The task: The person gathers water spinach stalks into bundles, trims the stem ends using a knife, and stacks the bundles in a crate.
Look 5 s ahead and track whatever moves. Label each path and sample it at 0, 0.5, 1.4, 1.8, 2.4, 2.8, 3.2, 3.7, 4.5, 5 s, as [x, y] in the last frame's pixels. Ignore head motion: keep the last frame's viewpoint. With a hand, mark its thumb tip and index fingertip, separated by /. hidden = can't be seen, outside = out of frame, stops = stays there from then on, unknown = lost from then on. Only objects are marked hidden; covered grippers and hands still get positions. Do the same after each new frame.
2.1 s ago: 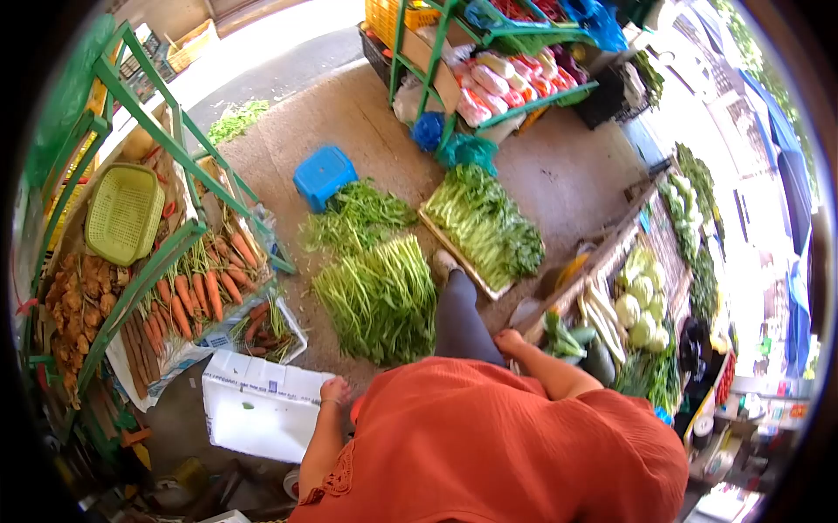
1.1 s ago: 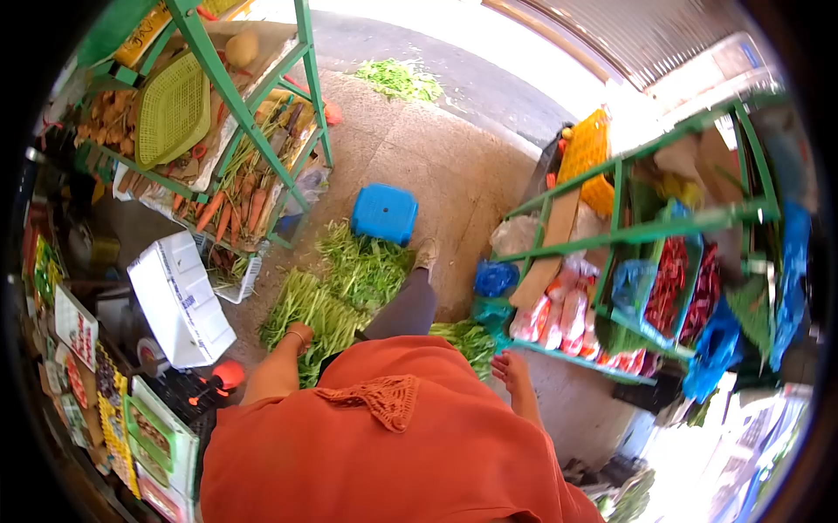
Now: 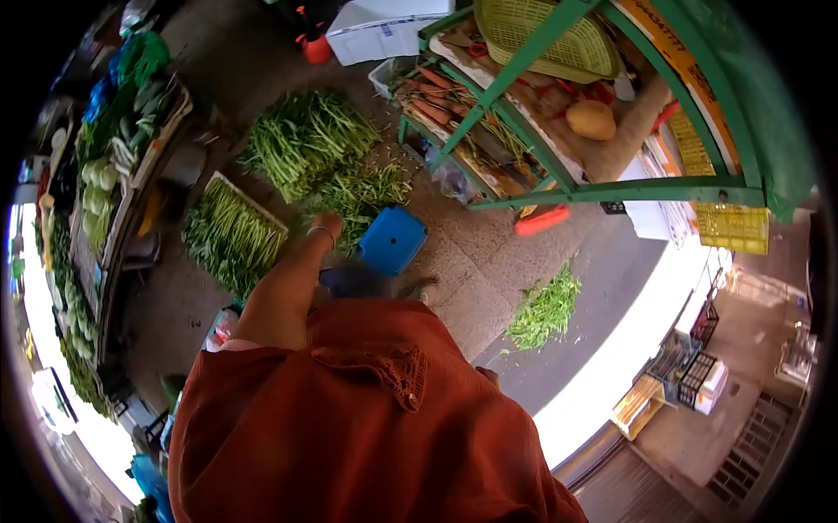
large pile of water spinach: [308, 141] [308, 141] [308, 141] [308, 141] [311, 160] [316, 164] [322, 133] [293, 151] stops
bundle of water spinach stalks: hidden hidden hidden hidden hidden hidden hidden hidden [286, 173] [271, 189]
left hand: [339, 236]/[337, 241] [306, 328]/[311, 327] [230, 238]/[234, 238] [278, 267]/[281, 269] [259, 169]/[267, 176] [276, 157]/[286, 161] [300, 154]/[311, 153] [307, 182]/[313, 188] [298, 178]/[299, 175] [289, 186]/[286, 185]
right hand: [479, 365]/[477, 363] [475, 247]/[476, 249] [341, 166]/[345, 169] [336, 111]/[339, 114] [354, 109]/[360, 116] [345, 109]/[347, 117] [333, 80]/[337, 84] [309, 109]/[313, 106] [312, 182]/[316, 182] [309, 150]/[300, 130]

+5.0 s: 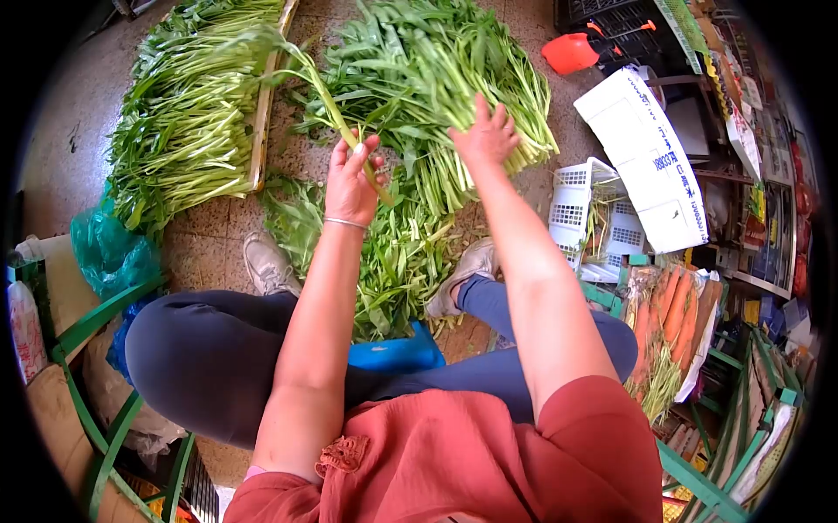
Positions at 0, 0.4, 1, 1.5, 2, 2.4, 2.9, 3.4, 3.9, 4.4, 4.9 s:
large pile of water spinach: [439, 89] [445, 87] [456, 94] [472, 102] stops
bundle of water spinach stalks: [327, 102] [342, 115] [349, 146] [365, 160] [368, 143] [372, 134] [373, 139] [392, 128] [379, 116] [393, 114] [386, 110]
left hand: [362, 144]/[355, 132] [366, 159]/[361, 149] [379, 164]/[374, 168] [395, 162]/[398, 172] [404, 158]/[409, 155] [408, 161]/[407, 160] [397, 148]/[400, 153] [415, 149]/[412, 149] [395, 145]/[393, 150] [421, 128]/[424, 132] [417, 120]/[421, 122]
right hand: [453, 133]/[487, 94] [507, 96]/[529, 89] [483, 110]/[513, 89] [482, 159]/[482, 164] [435, 199]/[440, 200] [421, 188]/[424, 189] [485, 150]/[500, 140] [407, 195]/[416, 191] [418, 138]/[414, 141] [436, 157]/[438, 167] [484, 165]/[510, 152]

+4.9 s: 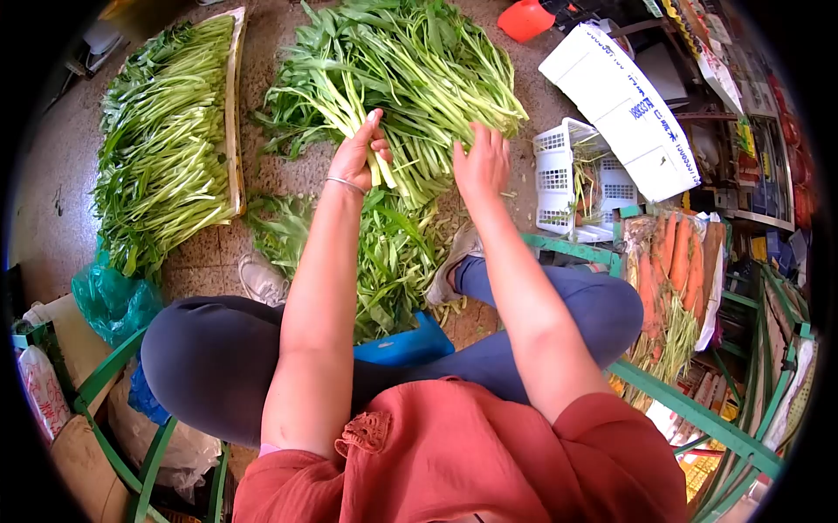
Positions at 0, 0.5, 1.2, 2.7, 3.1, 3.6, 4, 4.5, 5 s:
bundle of water spinach stalks: [343, 112] [331, 111] [354, 114] [338, 111] [275, 71] [345, 132] [321, 153] [289, 153] [309, 159]
left hand: [375, 116]/[380, 117] [377, 125]/[375, 125] [399, 143]/[400, 139] [361, 132]/[368, 125] [275, 100]/[289, 83] [376, 176]/[387, 158] [331, 190]/[351, 163] [294, 194]/[315, 148] [336, 187]/[350, 164]
right hand: [452, 146]/[476, 128] [499, 82]/[489, 96] [399, 179]/[407, 150] [488, 96]/[491, 102] [501, 121]/[503, 127] [401, 173]/[400, 181] [436, 138]/[446, 134] [457, 107]/[463, 119] [466, 126]/[448, 137]

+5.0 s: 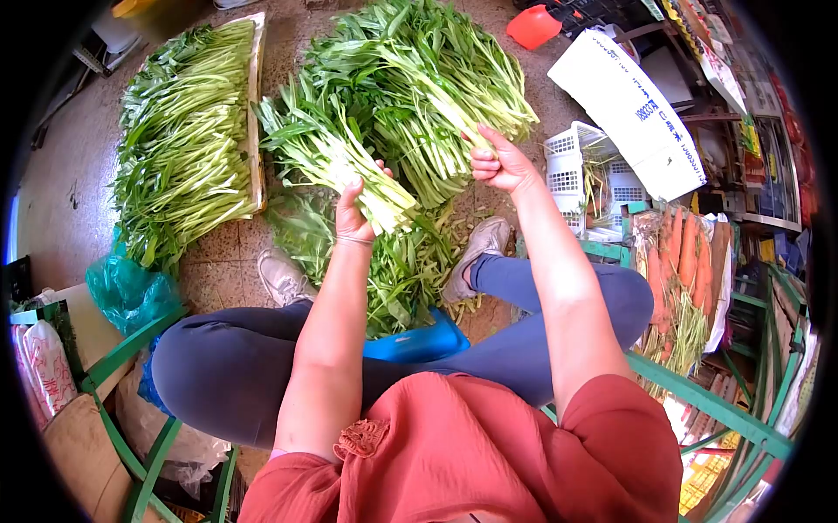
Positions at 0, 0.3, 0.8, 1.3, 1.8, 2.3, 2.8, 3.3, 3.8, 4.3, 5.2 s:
bundle of water spinach stalks: [334, 154] [349, 140] [358, 146] [360, 141] [352, 139] [355, 145] [358, 143] [355, 145] [351, 148] [352, 141] [337, 136]
left hand: [360, 181]/[372, 160] [379, 172]/[397, 157] [371, 172]/[393, 151] [359, 171]/[386, 146] [349, 174]/[380, 143] [355, 177]/[370, 156] [343, 176]/[379, 144] [341, 178]/[364, 154] [347, 174]/[380, 145] [343, 172]/[380, 142] [324, 168]/[366, 132]
right hand: [482, 125]/[465, 136] [448, 150]/[436, 164] [458, 155]/[444, 167] [444, 139]/[452, 144] [459, 104]/[471, 98] [401, 163]/[404, 172] [392, 190]/[390, 186] [409, 170]/[404, 175] [430, 181]/[441, 181] [429, 203]/[437, 204] [462, 129]/[470, 109]

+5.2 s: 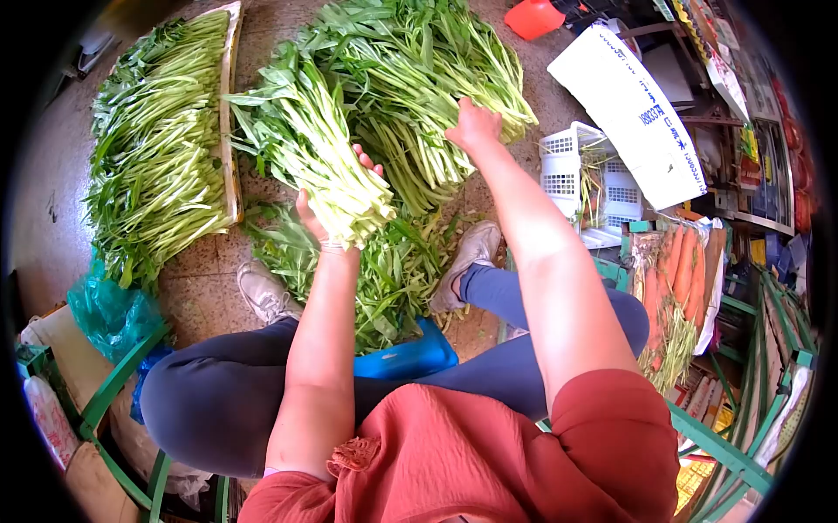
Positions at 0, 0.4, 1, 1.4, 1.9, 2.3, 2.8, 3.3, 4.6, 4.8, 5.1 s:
bundle of water spinach stalks: [312, 150] [309, 152] [315, 154] [319, 155] [323, 156] [323, 160] [323, 160] [329, 144] [300, 150] stops
right hand: [454, 131]/[464, 109] [469, 110]/[463, 107] [441, 130]/[450, 122] [490, 160]/[495, 158] [451, 161]/[452, 150] [446, 168]/[450, 171] [427, 160]/[437, 156] [403, 185]/[412, 189] [552, 111]/[535, 109] [611, 103]/[597, 99] [607, 61]/[584, 52]

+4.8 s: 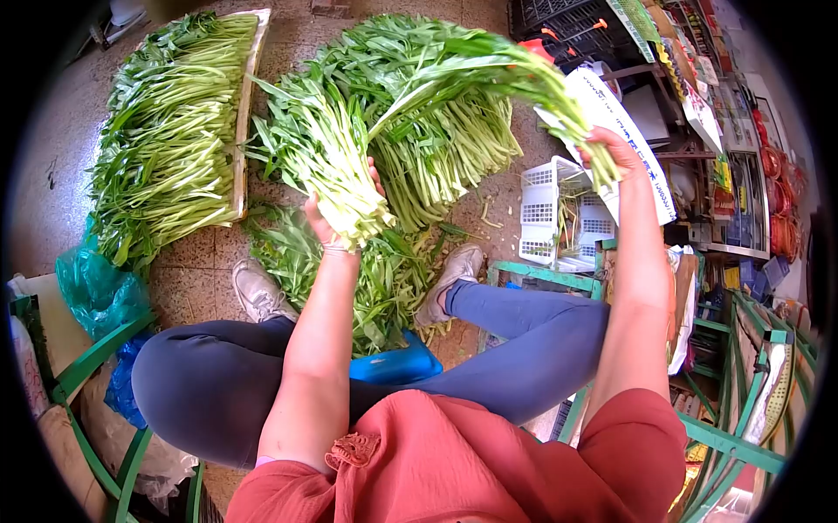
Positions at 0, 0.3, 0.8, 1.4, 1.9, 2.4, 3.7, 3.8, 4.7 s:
bundle of water spinach stalks: [327, 154] [326, 155] [343, 165] [336, 167] [339, 159] [343, 160] [340, 169] stops
left hand: [312, 196]/[353, 154] [310, 196]/[352, 153] [323, 203]/[343, 177] [328, 197]/[349, 170] [330, 191]/[351, 167] [323, 197]/[344, 173] [321, 202]/[339, 178] [321, 203]/[338, 179] [335, 204]/[349, 184]
right hand: [588, 134]/[576, 131] [586, 99]/[568, 92] [395, 160]/[377, 169] [365, 130]/[380, 125] [388, 172]/[398, 172] [455, 194]/[462, 200] [426, 173]/[425, 172] [426, 171]/[450, 163] [395, 183]/[406, 166]

